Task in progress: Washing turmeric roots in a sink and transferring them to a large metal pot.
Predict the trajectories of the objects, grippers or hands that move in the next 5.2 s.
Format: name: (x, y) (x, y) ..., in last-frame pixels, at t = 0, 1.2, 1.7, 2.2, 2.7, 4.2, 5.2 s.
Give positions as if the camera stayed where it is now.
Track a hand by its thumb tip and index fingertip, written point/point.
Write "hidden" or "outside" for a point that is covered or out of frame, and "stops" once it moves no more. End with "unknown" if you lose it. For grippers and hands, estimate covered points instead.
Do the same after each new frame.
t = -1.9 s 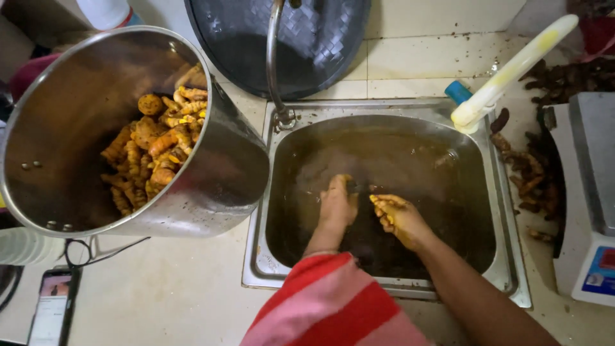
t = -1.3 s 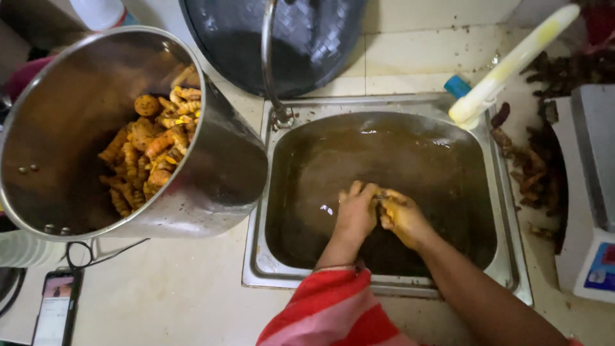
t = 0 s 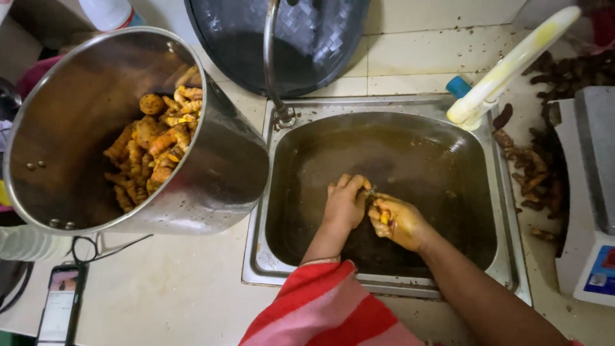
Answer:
small turmeric root: (382, 212) (383, 208) (388, 212) (338, 175) hidden hidden hidden
handful of muddy turmeric roots: hidden hidden hidden hidden hidden (379, 220) (365, 240)
left hand: (366, 194)/(367, 189) (365, 185)/(364, 180) (377, 204)/(379, 205) (314, 209)/(317, 200) (310, 209)/(317, 199) (314, 219)/(317, 211) (350, 221)/(335, 225)
right hand: (377, 201)/(371, 200) (382, 196)/(374, 192) (382, 197)/(378, 195) (338, 176)/(329, 170) (258, 84)/(252, 63) (376, 204)/(376, 220) (366, 207)/(366, 230)

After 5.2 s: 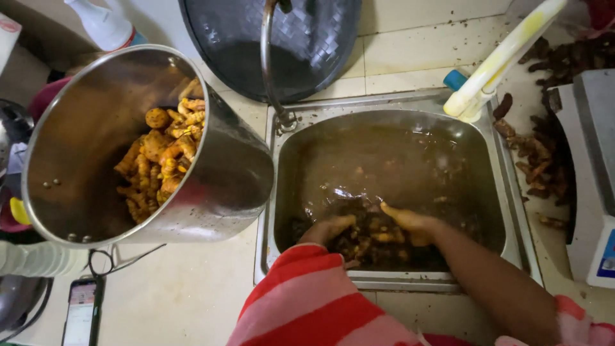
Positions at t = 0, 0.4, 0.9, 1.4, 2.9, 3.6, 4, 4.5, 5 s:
steel wool scrubber: hidden hidden hidden (365, 184) (410, 199) (382, 168) (390, 177) (401, 189) (339, 192)
handful of muddy turmeric roots: (373, 235) (370, 219) hidden hidden hidden hidden hidden hidden hidden
branched turmeric root: hidden hidden (387, 201) (393, 193) hidden (396, 197) (407, 190) (405, 199) (388, 194)
left hand: (356, 217)/(342, 222) (353, 202)/(356, 213) (354, 228)/(342, 192) (371, 183)/(354, 163) (404, 212)/(402, 192) (372, 170)/(364, 151) (337, 211)/(339, 194) (400, 190)/(391, 175) (345, 204)/(329, 181)
right hand: (372, 203)/(374, 226) (380, 198)/(377, 210) (380, 196)/(388, 183) (398, 180)/(387, 178) (402, 171)/(391, 174) (400, 172)/(394, 183) (413, 168)/(400, 174) (399, 182)/(391, 179) (388, 183)/(376, 185)

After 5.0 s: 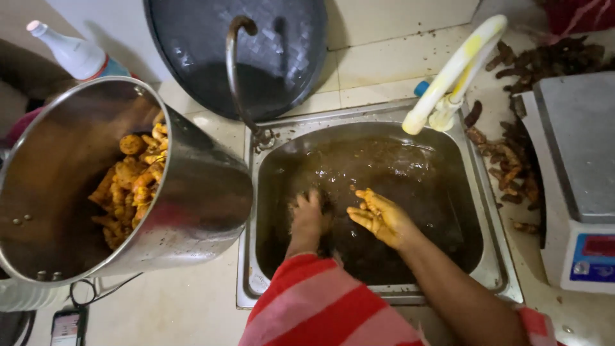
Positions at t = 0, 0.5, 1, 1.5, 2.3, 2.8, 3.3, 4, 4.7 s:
steel wool scrubber: (324, 203) (371, 203) (344, 190) (331, 201) (332, 179) (358, 199) (358, 193) (320, 187) (311, 179)
left hand: (329, 215)/(314, 193) (378, 206)/(369, 197) (349, 202)/(343, 197) (340, 199)/(320, 185) (334, 189)/(329, 174) (374, 199)/(364, 194) (366, 196)/(355, 187) (329, 198)/(312, 183) (322, 177)/(312, 171)
right hand: (369, 193)/(358, 194) (382, 192)/(371, 195) (366, 194)/(361, 206) (366, 198)/(361, 194) (352, 217)/(354, 203) (365, 214)/(366, 210) (359, 213)/(357, 209) (356, 210)/(356, 202) (366, 197)/(358, 197)

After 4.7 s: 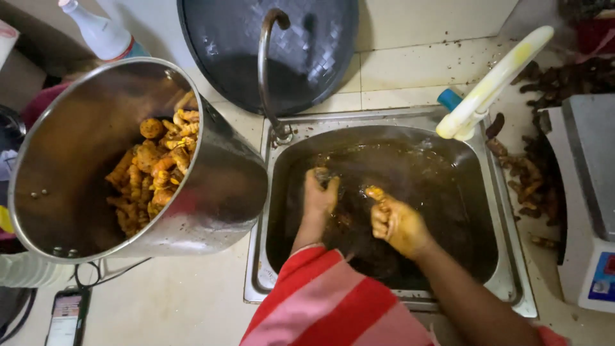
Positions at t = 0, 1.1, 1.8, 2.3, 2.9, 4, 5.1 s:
steel wool scrubber: (325, 179) (400, 204) (375, 190) (336, 208) (396, 214) (397, 214) (363, 205)
branched turmeric root: (379, 199) hidden (383, 223) (400, 211) hidden hidden (385, 203)
left hand: (336, 177)/(326, 171) (410, 211)/(396, 199) (380, 194)/(364, 178) (338, 219)/(324, 198) (405, 230)/(396, 201) (396, 216)/(399, 203) (371, 216)/(366, 200)
right hand: (381, 200)/(373, 200) (400, 190)/(391, 193) (380, 203)/(377, 208) (402, 187)/(389, 187) (390, 190)/(382, 191) (396, 180)/(380, 188) (382, 202)/(378, 192)

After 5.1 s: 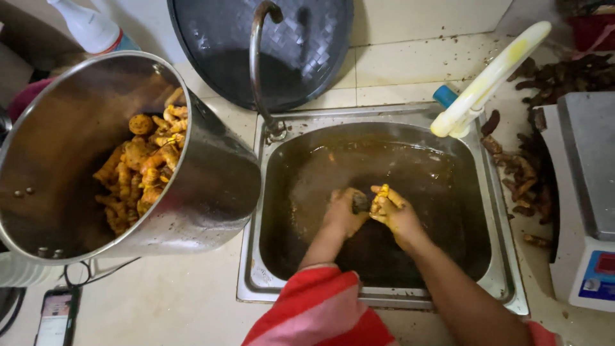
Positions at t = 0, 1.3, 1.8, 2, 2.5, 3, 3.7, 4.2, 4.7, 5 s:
steel wool scrubber: (359, 202) (372, 193) (330, 200) (361, 194) (350, 190) (365, 192) (356, 185) (357, 196) (379, 202) (371, 199)
branched turmeric root: (381, 200) (382, 212) (379, 200) (380, 209) (379, 201) (382, 210) (371, 213) (382, 198) (394, 206) (394, 203)
left hand: (368, 213)/(362, 197) (366, 196)/(372, 182) (337, 213)/(334, 199) (364, 203)/(363, 188) (352, 191)/(350, 182) (375, 200)/(373, 179) (360, 193)/(354, 174) (364, 190)/(343, 178) (378, 209)/(378, 192) (372, 196)/(367, 185)
right hand: (379, 199)/(374, 189) (376, 204)/(372, 203) (382, 197)/(376, 193) (375, 203)/(376, 194) (381, 199)/(378, 190) (384, 199)/(381, 195) (371, 207)/(369, 208) (386, 192)/(386, 193) (405, 183)/(387, 188) (395, 191)/(383, 186)

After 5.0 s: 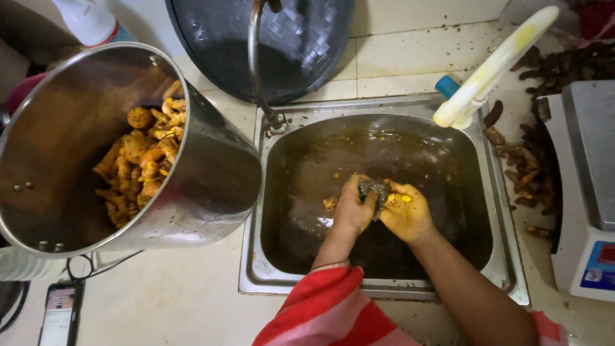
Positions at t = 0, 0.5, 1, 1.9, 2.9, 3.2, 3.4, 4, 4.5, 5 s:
steel wool scrubber: (373, 193) (380, 206) (320, 195) (350, 180) (348, 180) (330, 193) (369, 199) (320, 197) (310, 210) (299, 200)
branched turmeric root: (396, 197) (397, 196) (378, 201) (375, 207) (375, 200) (380, 199) (387, 202) (374, 198) (235, 100) (174, 156)
left hand: (374, 190)/(369, 179) (393, 214)/(388, 197) (317, 209)/(317, 186) (354, 191)/(348, 175) (355, 187)/(350, 171) (337, 197)/(331, 189) (376, 202)/(376, 192) (323, 203)/(322, 193) (312, 209)/(310, 202) (304, 207)/(296, 190)
right hand: (397, 185)/(385, 180) (399, 191)/(380, 173) (371, 200)/(368, 192) (361, 213)/(362, 201) (372, 199)/(368, 191) (376, 204)/(379, 194) (378, 206)/(380, 197) (368, 207)/(373, 197) (154, 139)/(152, 77) (334, 167)/(326, 166)

